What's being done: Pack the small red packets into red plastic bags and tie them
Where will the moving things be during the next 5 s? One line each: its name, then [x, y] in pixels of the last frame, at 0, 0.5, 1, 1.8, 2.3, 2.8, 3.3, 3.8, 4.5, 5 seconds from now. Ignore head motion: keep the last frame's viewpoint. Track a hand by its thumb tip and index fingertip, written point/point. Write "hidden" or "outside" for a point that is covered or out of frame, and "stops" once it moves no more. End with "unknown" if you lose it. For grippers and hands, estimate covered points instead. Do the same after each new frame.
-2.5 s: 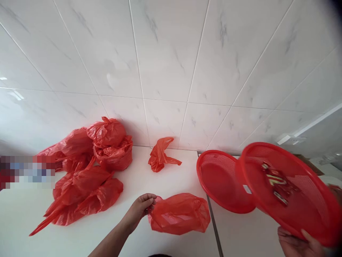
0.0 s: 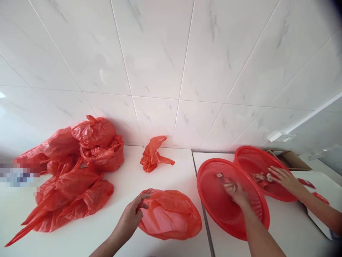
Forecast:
red plastic bag: [170, 214] [168, 214] [167, 215] [168, 216] [169, 218] [168, 218] [166, 219] [165, 212] [164, 235] [162, 231]
bunch of small red packets: hidden [226, 201] [226, 206] [159, 208] [160, 207] [158, 209] [154, 211] [154, 222] hidden hidden
left hand: [140, 217]/[151, 198] [140, 213]/[149, 195] [138, 216]/[148, 197] [138, 220]/[151, 198] [137, 220]/[149, 199] [137, 219]/[150, 198] [132, 215]/[147, 197] [140, 217]/[148, 224] [153, 218]/[156, 215] [154, 216]/[157, 220]

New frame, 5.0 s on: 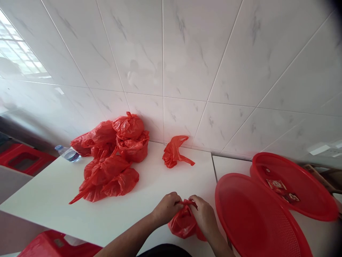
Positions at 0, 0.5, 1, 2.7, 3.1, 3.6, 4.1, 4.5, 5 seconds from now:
red plastic bag: [185, 221] [189, 219] [193, 219] [107, 150] stops
red plastic bag: [176, 148] [176, 148] [176, 148] [177, 160] [179, 185] [180, 197] [180, 200] [177, 204] [186, 208]
red plastic bag: [169, 158] [169, 158] [169, 158] [171, 170] [172, 200] [174, 205] [176, 214] [163, 212] [170, 199]
left hand: [180, 206]/[183, 210] [161, 210]/[164, 211] [180, 231]/[187, 205] [169, 175]/[171, 175] [167, 223]/[177, 213] unknown
right hand: [190, 204]/[187, 204] [206, 203]/[201, 201] [207, 207]/[205, 202] [193, 221]/[191, 218] [179, 192]/[177, 192] [188, 204]/[189, 207] [195, 207]/[193, 205] [180, 209]/[184, 217] unknown

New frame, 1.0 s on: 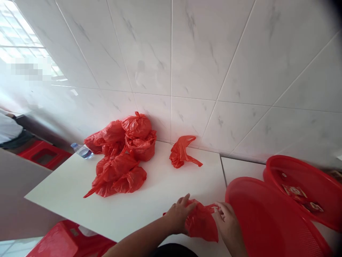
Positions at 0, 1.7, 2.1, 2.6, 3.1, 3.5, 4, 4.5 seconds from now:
red plastic bag: [201, 221] [117, 148] stops
red plastic bag: [183, 148] [184, 160] [186, 185] [188, 197] [187, 201] [184, 205] [194, 209] [203, 213]
red plastic bag: [176, 159] [177, 169] [179, 200] [181, 205] [183, 214] [170, 211] [177, 199] [164, 176]
left hand: [187, 231]/[195, 206] [176, 175]/[178, 174] [174, 222]/[185, 214] unknown
right hand: [216, 209]/[213, 204] [201, 223]/[199, 220] [187, 193]/[185, 192] [196, 205]/[197, 208] [204, 208]/[201, 206] [188, 209]/[192, 218] unknown

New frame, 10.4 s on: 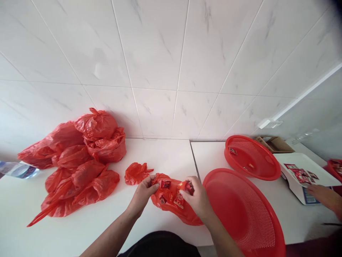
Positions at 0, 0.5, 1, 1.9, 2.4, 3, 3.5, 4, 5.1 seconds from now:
red plastic bag: [174, 200] [176, 200] [181, 189] [168, 213] [168, 215] [167, 211] [158, 211] [83, 163] [74, 170]
red plastic bag: [137, 173] [137, 173] [137, 173] [137, 173] [137, 173] [137, 173] [137, 173] [137, 173] [156, 185]
left hand: [161, 183]/[162, 178] [155, 183]/[156, 176] [150, 180]/[154, 180] [161, 191]/[161, 193] [162, 196]/[162, 198] [145, 218]/[149, 213] [139, 213]/[142, 215] [72, 172]/[72, 165] [138, 188]/[136, 186]
right hand: [184, 189]/[185, 182] [201, 216]/[206, 220] [209, 171]/[209, 173] [169, 185]/[166, 196] [170, 193]/[165, 191] [183, 194]/[180, 192] [188, 199]/[187, 198] [187, 198]/[187, 197] [171, 189]/[170, 188]

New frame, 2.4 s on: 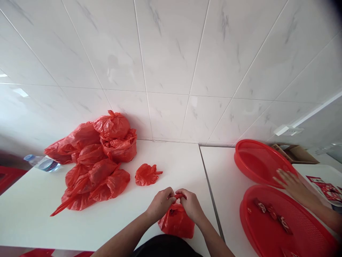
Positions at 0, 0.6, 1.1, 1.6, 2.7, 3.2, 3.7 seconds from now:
red plastic bag: [177, 220] [175, 216] [167, 214] [99, 161] [94, 166] stops
red plastic bag: [147, 174] [147, 174] [147, 174] [147, 174] [166, 188] [169, 193] [178, 204]
left hand: [172, 199]/[172, 201] [156, 220]/[159, 216] [150, 214]/[153, 216] [93, 168]/[93, 162] [149, 188]/[148, 186] [168, 187]/[160, 175] [154, 200]/[162, 182]
right hand: [181, 197]/[175, 194] [193, 199]/[190, 197] [198, 206]/[197, 204] [197, 204]/[196, 203] [182, 193]/[181, 192] [179, 204]/[177, 203] [199, 206]/[199, 203]

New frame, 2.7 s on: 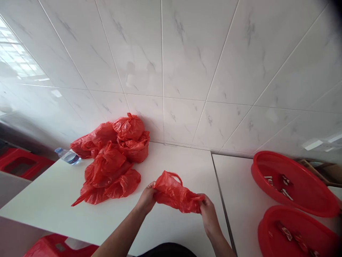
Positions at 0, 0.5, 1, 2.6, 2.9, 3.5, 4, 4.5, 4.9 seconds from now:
red plastic bag: [176, 193] [180, 200] [188, 212] [192, 206] [191, 207] [184, 195] [183, 191] stops
round red plastic basket: [301, 236] [301, 236] [301, 236] [301, 236] [301, 236] [297, 254] [283, 253] stops
bunch of small red packets: [295, 238] [295, 238] [295, 238] [295, 238] [295, 238] [259, 216] [254, 216] [250, 212] hidden
left hand: [161, 192]/[159, 190] [179, 193]/[171, 180] [164, 204]/[172, 187] [178, 189]/[178, 193] [175, 184]/[177, 189] [173, 176]/[174, 179] [174, 174]/[174, 177] [170, 174]/[171, 176] [170, 174]/[172, 176]
right hand: [194, 202]/[193, 200] [191, 214]/[189, 211] [211, 219]/[211, 216] [192, 215]/[190, 207] [252, 221]/[253, 220] outside/[232, 240] [266, 247]/[270, 246] [243, 208]/[256, 208] unknown

